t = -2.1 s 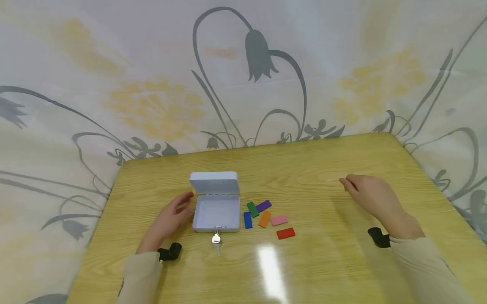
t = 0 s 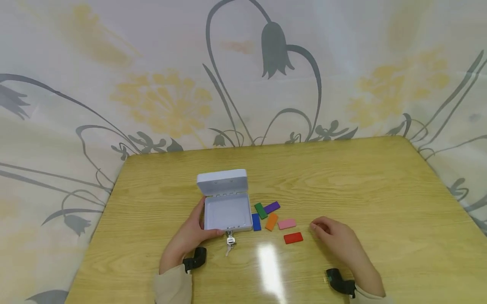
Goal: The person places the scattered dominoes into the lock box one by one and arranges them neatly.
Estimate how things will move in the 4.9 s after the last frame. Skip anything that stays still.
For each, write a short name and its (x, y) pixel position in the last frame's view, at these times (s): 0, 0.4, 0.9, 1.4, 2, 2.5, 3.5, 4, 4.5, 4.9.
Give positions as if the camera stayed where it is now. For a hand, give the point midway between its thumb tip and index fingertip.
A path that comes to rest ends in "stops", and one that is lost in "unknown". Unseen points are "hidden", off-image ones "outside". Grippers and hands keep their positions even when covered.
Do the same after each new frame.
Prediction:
red domino: (293, 238) (293, 238) (293, 238) (294, 237) (299, 237) (297, 234) (301, 229) (300, 228) (299, 225) (299, 224)
left hand: (217, 210) (217, 209) (217, 209) (215, 208) (210, 202) stops
right hand: (312, 224) (302, 228) (297, 229) (292, 234) (294, 233) (295, 234) (300, 231) (298, 227) stops

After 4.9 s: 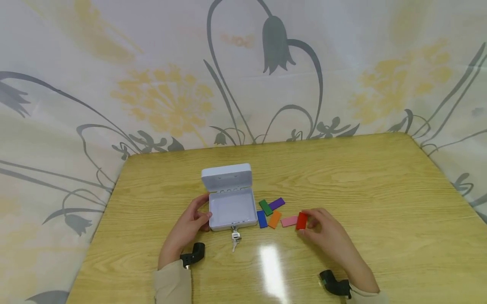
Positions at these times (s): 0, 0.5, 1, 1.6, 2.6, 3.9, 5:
red domino: (302, 221) (292, 217) (282, 211) (275, 199) (259, 188) (227, 211) (218, 205)
right hand: (302, 221) (293, 218) (282, 211) (275, 199) (259, 190) (228, 212) (219, 205)

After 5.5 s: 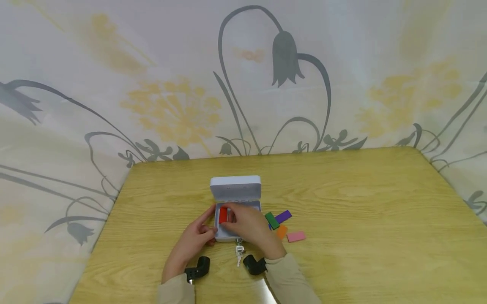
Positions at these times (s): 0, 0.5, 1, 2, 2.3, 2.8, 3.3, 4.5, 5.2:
right hand: (225, 215) (222, 214) (223, 216) (223, 217) (225, 217) (225, 217) (225, 217) (223, 215) (249, 215)

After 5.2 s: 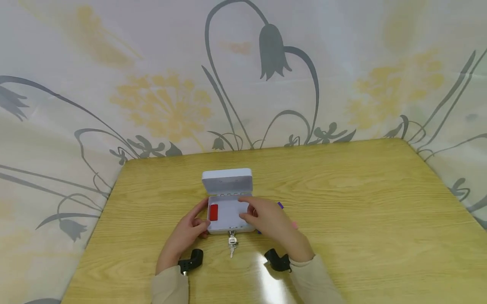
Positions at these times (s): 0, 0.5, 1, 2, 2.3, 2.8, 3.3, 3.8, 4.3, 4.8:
pink domino: (294, 225) (294, 225) (294, 225) (294, 225) (294, 225) (285, 229) (287, 227) (290, 223) (291, 218) (291, 216)
right hand: (241, 208) (268, 202) (275, 206) (292, 213) (290, 218) (283, 220) (281, 218) (285, 218) (289, 215) (293, 215)

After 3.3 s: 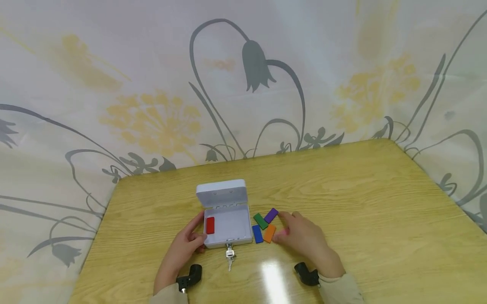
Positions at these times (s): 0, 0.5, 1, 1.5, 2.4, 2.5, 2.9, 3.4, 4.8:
pink domino: (283, 234) (286, 229) (286, 224) (286, 222) (281, 219) (281, 218) (279, 215) (272, 216) (243, 220)
right hand: (277, 225) (281, 224) (285, 221) (289, 221) (282, 220) (282, 219) (280, 215) (275, 216) (247, 219)

